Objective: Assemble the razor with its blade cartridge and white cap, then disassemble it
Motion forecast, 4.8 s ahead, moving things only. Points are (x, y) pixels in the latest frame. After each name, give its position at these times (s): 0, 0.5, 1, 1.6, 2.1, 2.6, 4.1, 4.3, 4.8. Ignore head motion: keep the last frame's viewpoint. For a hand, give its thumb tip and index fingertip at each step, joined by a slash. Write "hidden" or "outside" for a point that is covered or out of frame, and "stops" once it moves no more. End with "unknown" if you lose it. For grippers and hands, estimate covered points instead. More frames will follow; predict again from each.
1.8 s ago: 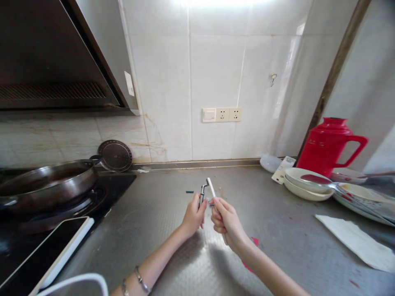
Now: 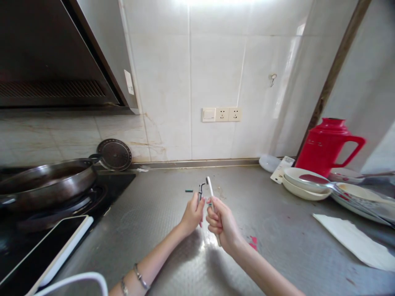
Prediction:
white toothbrush: (214, 206) (209, 213) (220, 206) (208, 216) (212, 206) (209, 216) (213, 206) (209, 216) (216, 206)
left hand: (205, 198)/(202, 203) (204, 197)/(202, 202) (200, 193)/(202, 195) (200, 193)/(199, 202) (202, 194)/(200, 203) (202, 195)/(200, 204) (202, 194)/(205, 199) stops
right hand: (211, 200)/(211, 209) (210, 203)/(209, 212) (218, 202)/(214, 207) (208, 207)/(206, 215) (210, 204)/(208, 211) (210, 206)/(210, 216) (211, 203)/(210, 211) (208, 206)/(207, 215) (213, 203)/(211, 209)

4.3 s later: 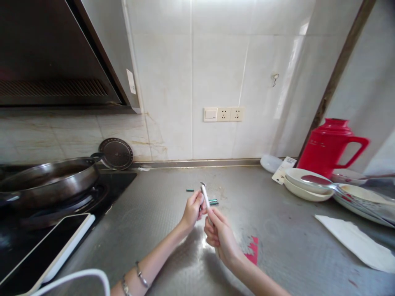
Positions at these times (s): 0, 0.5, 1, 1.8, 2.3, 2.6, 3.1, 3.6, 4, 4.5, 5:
black and silver razor handle: (201, 201) (203, 197) (202, 196) (200, 197) (203, 196) (203, 196) (203, 196) (198, 193) (197, 195) stops
white toothbrush: (210, 215) (217, 205) (214, 214) (208, 219) (214, 209) (213, 214) (212, 217) (225, 190) (219, 192) (213, 194) (214, 194)
right hand: (210, 205)/(208, 214) (214, 202)/(212, 208) (214, 205)/(211, 212) (207, 209)/(206, 219) (211, 206)/(211, 216) (212, 207)/(211, 217) (211, 213)/(209, 222) (224, 191)/(218, 191) (217, 192)/(221, 200) (212, 192)/(221, 200) (211, 192)/(220, 200)

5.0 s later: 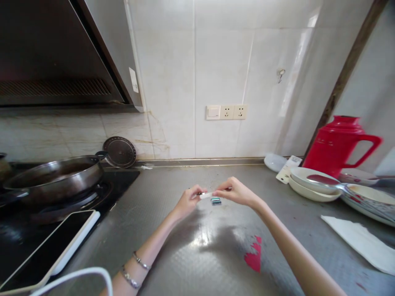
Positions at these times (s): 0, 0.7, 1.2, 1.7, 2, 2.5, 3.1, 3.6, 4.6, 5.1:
black and silver razor handle: (199, 195) (201, 197) (202, 197) (201, 197) (202, 198) (202, 198) (205, 204) stops
white toothbrush: (217, 193) (224, 193) (225, 192) (220, 193) (222, 192) (225, 195) (223, 189) stops
right hand: (215, 191)/(223, 199) (218, 196)/(226, 204) (220, 196)/(225, 204) (216, 196)/(224, 205) (218, 195)/(224, 204) (220, 197)/(227, 207) (220, 187)/(220, 195) (217, 189)/(223, 199) stops

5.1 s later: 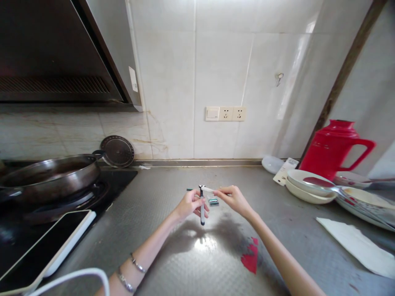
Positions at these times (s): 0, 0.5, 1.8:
white toothbrush: (219, 192) (221, 194) (214, 214)
right hand: (215, 191)/(218, 201) (218, 193)/(220, 202) (211, 205)/(209, 213)

